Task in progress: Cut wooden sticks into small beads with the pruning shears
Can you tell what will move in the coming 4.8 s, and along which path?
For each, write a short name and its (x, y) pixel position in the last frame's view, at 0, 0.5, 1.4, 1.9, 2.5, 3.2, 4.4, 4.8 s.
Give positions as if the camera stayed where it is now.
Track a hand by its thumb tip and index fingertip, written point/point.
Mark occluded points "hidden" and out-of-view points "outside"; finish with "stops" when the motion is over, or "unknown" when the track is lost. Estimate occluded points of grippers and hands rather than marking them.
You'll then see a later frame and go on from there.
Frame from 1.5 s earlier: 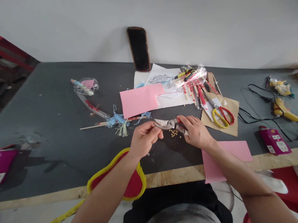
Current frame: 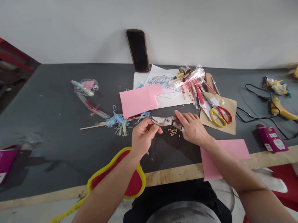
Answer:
left hand: (158, 124)/(159, 126) (158, 124)/(159, 127) (160, 126)/(160, 133) (160, 124)/(160, 130) (159, 125)/(160, 133) (159, 123)/(159, 126) (159, 124)/(160, 127) (162, 125)/(162, 129)
right hand: (183, 126)/(175, 112) (183, 127)/(177, 123) (182, 130)/(176, 117) (183, 126)/(176, 112) (184, 130)/(174, 117) (183, 127)/(175, 114) stops

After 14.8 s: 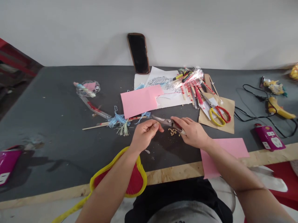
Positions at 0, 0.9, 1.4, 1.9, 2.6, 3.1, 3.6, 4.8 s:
pruning shears with red and white handles: (169, 123) (188, 109) stops
short thin wooden stick: (156, 124) (153, 117) (147, 114) (147, 115) (149, 116) (150, 117) (160, 119) (167, 124)
left hand: (159, 124)/(162, 130) (157, 118)/(159, 118) (152, 115)/(153, 114) (152, 113)/(154, 117) (155, 116)/(156, 118) (158, 118)/(156, 117) (160, 121)/(162, 120) (170, 128)/(171, 125)
right hand: (181, 130)/(171, 118) (182, 97)/(177, 94) (167, 86)/(165, 89) (170, 112)/(166, 113) (181, 130)/(174, 129) (178, 131)/(173, 131) (189, 117)/(187, 119) (170, 122)/(169, 124)

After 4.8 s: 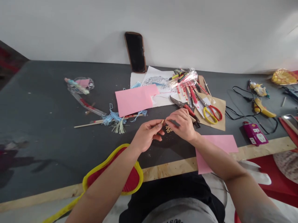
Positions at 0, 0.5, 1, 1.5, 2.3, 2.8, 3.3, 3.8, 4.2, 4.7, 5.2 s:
left hand: (166, 125)/(167, 122) (166, 124)/(167, 125) (166, 124)/(166, 124) (164, 124)/(166, 126) stops

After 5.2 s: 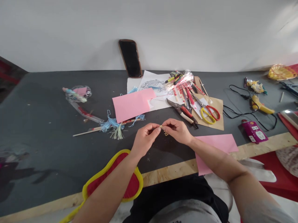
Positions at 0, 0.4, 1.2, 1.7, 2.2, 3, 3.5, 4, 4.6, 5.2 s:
pruning shears with red and white handles: (181, 110) (181, 110) (181, 110) (181, 110) (180, 109) (176, 107) (178, 98) (173, 100) stops
short thin wooden stick: (161, 126) (161, 126) (157, 124) (155, 121) (155, 122) (151, 119) (152, 120) (151, 119) stops
left hand: (161, 128)/(162, 129) (161, 128)/(161, 129) (159, 124)/(158, 126) (155, 122)/(156, 123) (156, 122)/(156, 123) (153, 121)/(152, 121) stops
right hand: (161, 127)/(162, 129) (161, 127)/(162, 129) (169, 124)/(166, 126) (188, 108)/(186, 111) (182, 114)/(183, 116) (181, 122)/(174, 112) (180, 107)/(182, 107) (177, 107)/(177, 107) (177, 105)/(177, 105) (176, 105)/(177, 104)

